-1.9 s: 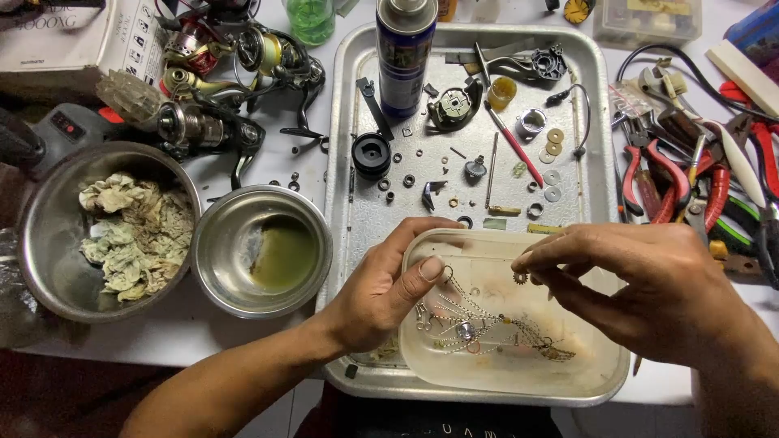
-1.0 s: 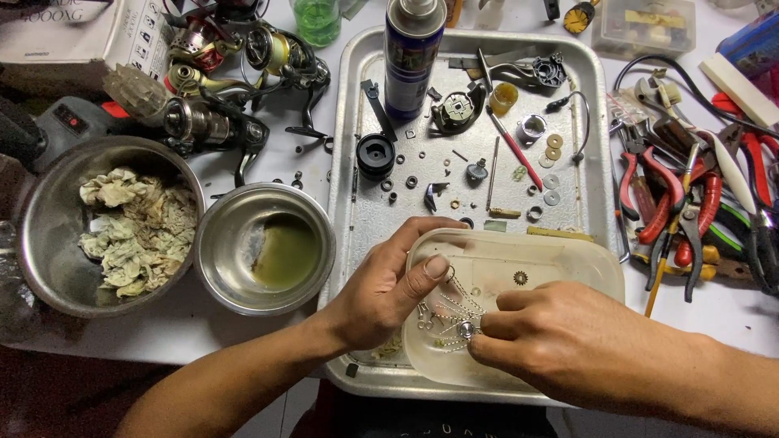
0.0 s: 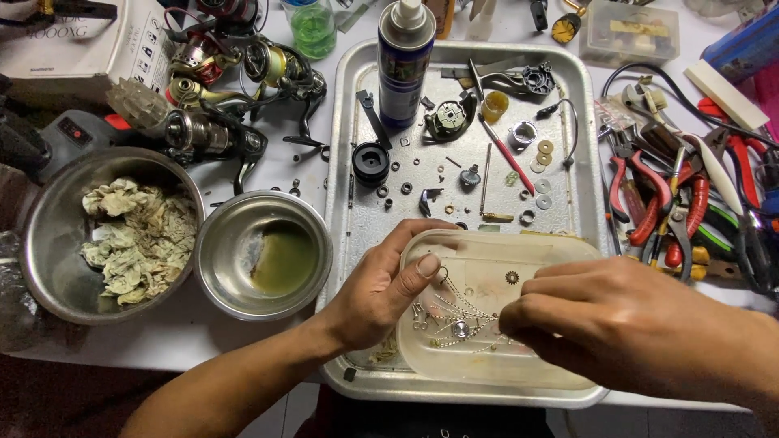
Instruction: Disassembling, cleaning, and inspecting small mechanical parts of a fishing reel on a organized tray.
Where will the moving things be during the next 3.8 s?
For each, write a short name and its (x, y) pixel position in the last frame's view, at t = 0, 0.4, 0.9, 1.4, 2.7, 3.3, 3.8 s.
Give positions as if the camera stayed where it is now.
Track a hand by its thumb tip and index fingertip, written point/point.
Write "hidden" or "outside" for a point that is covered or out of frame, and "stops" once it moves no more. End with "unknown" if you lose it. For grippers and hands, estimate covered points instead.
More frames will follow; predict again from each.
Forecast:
translucent plastic container: (502, 309) (505, 359) (497, 354) (495, 339) (493, 330) stops
small toothed gear: (511, 277) (517, 338) (508, 329) (505, 310) (502, 298) stops
left hand: (434, 262)/(454, 233) (460, 306)/(480, 280) (452, 297)/(472, 273) (439, 280)/(460, 250) (432, 274)/(457, 242) stops
right hand: (517, 336)/(517, 331) (554, 204)/(552, 186) (527, 203)/(519, 180) (541, 184)/(557, 185) (567, 223)/(560, 207) (568, 213)/(561, 208) (562, 213)/(559, 197)

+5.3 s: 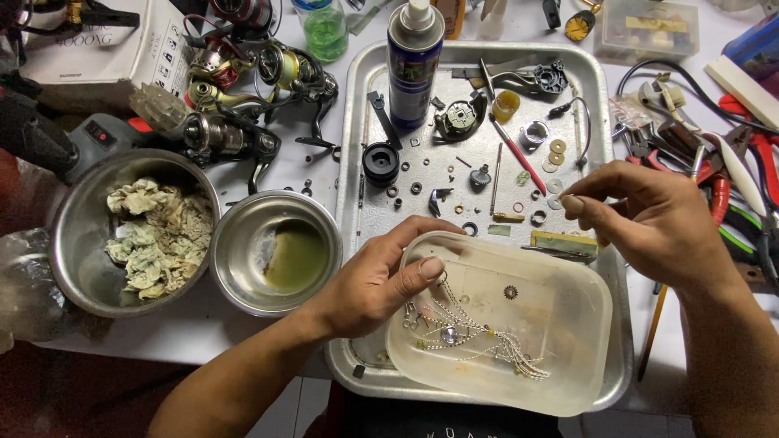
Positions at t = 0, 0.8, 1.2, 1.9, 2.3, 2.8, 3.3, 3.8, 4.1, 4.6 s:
translucent plastic container: (499, 322) (499, 321) (498, 319) (494, 310) (255, 181) (86, 209) (83, 211) (88, 218) stops
small toothed gear: (510, 292) (510, 291) (510, 291) (505, 279) (277, 153) (108, 186) (103, 189) (107, 195) stops
tiny thin metal washer: (564, 201) (552, 206) (540, 195) hidden hidden (552, 195) (546, 202) hidden hidden hidden
left hand: (438, 268)/(460, 236) (440, 268)/(461, 236) (440, 268)/(461, 236) (422, 260)/(446, 223) (117, 212)/(133, 154) (0, 259)/outside (14, 285)/outside (32, 265)/outside (1, 265)/outside (206, 264)/(194, 254)
right hand: (565, 209)/(568, 203) (560, 214)/(558, 204) (572, 188)/(543, 196) (568, 189)/(560, 213) (585, 179)/(564, 201) (562, 201)/(552, 197) (553, 211)/(545, 206) (549, 222)/(545, 215) (537, 228)/(531, 224) (301, 242)/(318, 249)

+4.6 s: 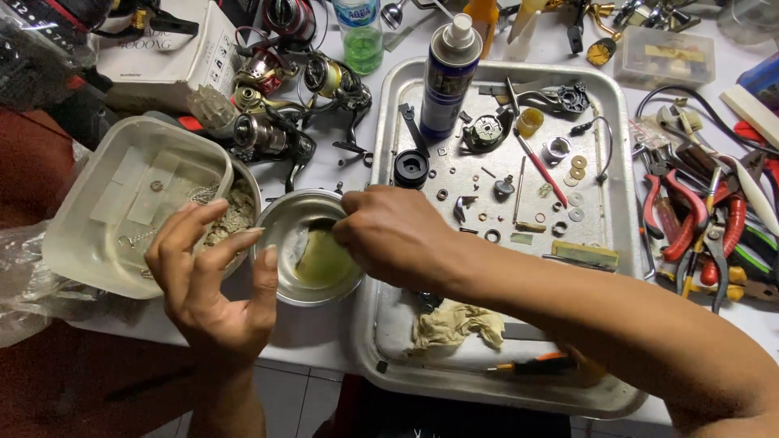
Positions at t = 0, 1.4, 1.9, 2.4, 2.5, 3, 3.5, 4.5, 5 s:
crumpled beige wiping tissue: (456, 325) (456, 325) (456, 325) (456, 325) (479, 326) (449, 333) (515, 293) (520, 300) (511, 290)
left hand: (264, 247)/(254, 236) (274, 257)/(271, 240) (469, 266)/(463, 245) (565, 282)/(555, 283) (563, 282)/(549, 280) (515, 256)/(512, 258) (526, 282)/(518, 272) (518, 272)/(525, 246) (520, 276)/(522, 229)
right hand: (339, 237)/(353, 244) (310, 245)/(312, 248) (480, 258)/(473, 250) (547, 326)/(552, 325) (516, 335)/(530, 329) (491, 320)/(504, 318) (539, 291)/(534, 277) (536, 276)/(523, 262) (533, 282)/(531, 269)

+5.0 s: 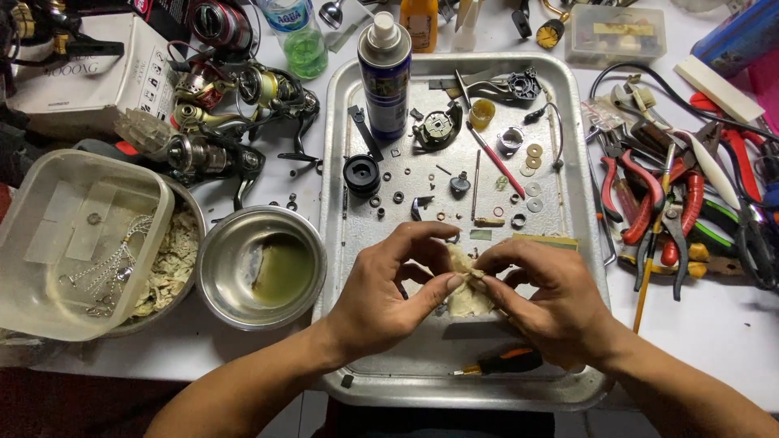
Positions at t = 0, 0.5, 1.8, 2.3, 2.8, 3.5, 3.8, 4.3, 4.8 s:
tiny thin metal washer: hidden hidden hidden hidden (476, 294) (477, 286) (467, 287) (452, 269) (447, 257)
crumpled beige wiping tissue: (467, 290) (467, 307) (471, 309) (461, 310) (446, 310) (427, 359) stops
left hand: (458, 282)/(456, 233) (460, 297)/(458, 294) (466, 296)/(465, 293) (464, 302)/(461, 298) (463, 300)/(471, 294) (470, 310)/(472, 270) (472, 299)/(472, 273) (455, 280)/(452, 260) (444, 271)/(446, 251)
right hand: (478, 284)/(477, 270) (482, 287)/(477, 282) (484, 281)/(470, 271) (478, 298)/(474, 283) (485, 292)/(485, 291) (486, 288)/(488, 290) (477, 286)/(476, 288) (546, 221)/(547, 207) (545, 252)/(550, 241)

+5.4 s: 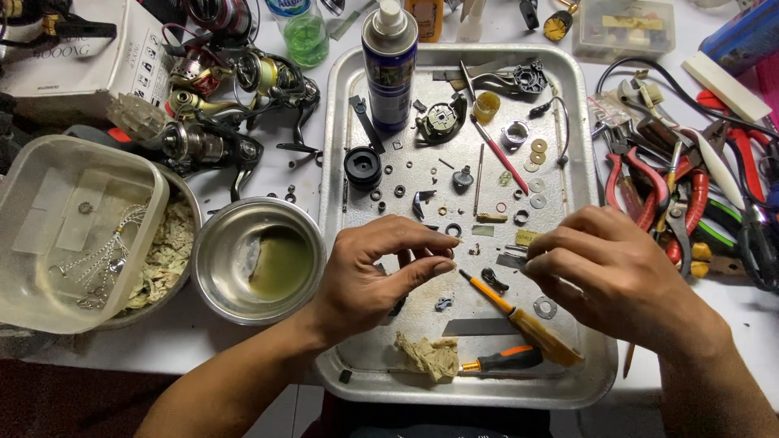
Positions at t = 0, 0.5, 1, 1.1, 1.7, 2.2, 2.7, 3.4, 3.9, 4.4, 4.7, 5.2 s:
tiny thin metal washer: (454, 253) (474, 314) (476, 309) (476, 308) (476, 306) (474, 308) (468, 277) (469, 274) hidden hidden hidden hidden
small gray-green sandpaper strip: (521, 263) (502, 296) (508, 292) (509, 286) (503, 290) (493, 295) (487, 279) (479, 258) (466, 264) (461, 271) (467, 275) (459, 276)
left hand: (452, 267)/(455, 246) (472, 327)/(488, 307) (468, 317)/(474, 307) (469, 316)/(474, 301) (468, 313)/(478, 297) (471, 320)/(481, 301) (464, 281)/(471, 270) (466, 281)/(467, 275) (471, 284)/(464, 280) (471, 290)/(476, 275) (467, 289)/(471, 280) (447, 294)/(464, 282)
right hand: (526, 274)/(532, 271) (521, 312)/(515, 297) (521, 282)/(511, 253) (528, 281)/(513, 263) (532, 297)/(513, 282) (500, 300)/(487, 312) (518, 274)/(507, 250) (496, 269)/(486, 252) (481, 272)/(482, 268) (477, 278)/(481, 272) (479, 280)/(480, 280) (472, 281)/(477, 282)

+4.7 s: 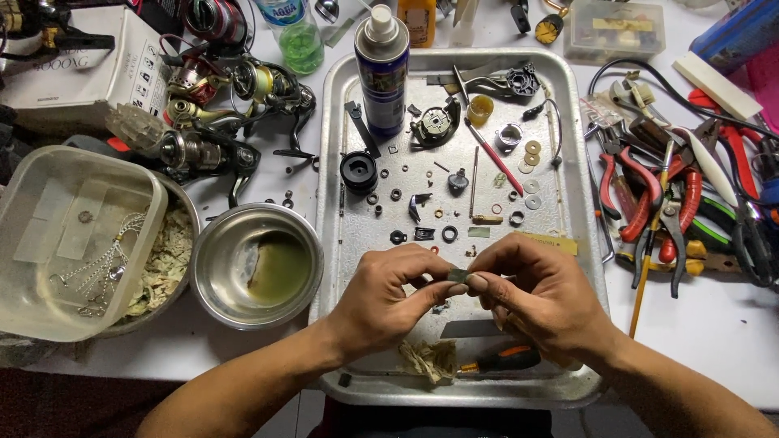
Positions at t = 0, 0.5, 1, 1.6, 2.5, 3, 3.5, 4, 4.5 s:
left hand: (461, 289)/(465, 280) (442, 295)/(459, 282) (452, 292)/(455, 292) stops
right hand: (473, 280)/(475, 280) (466, 281)/(472, 283) (473, 284)/(475, 291) (471, 286)/(475, 304) (465, 281)/(476, 309) (459, 284)/(479, 310) (467, 286)/(472, 307) stops

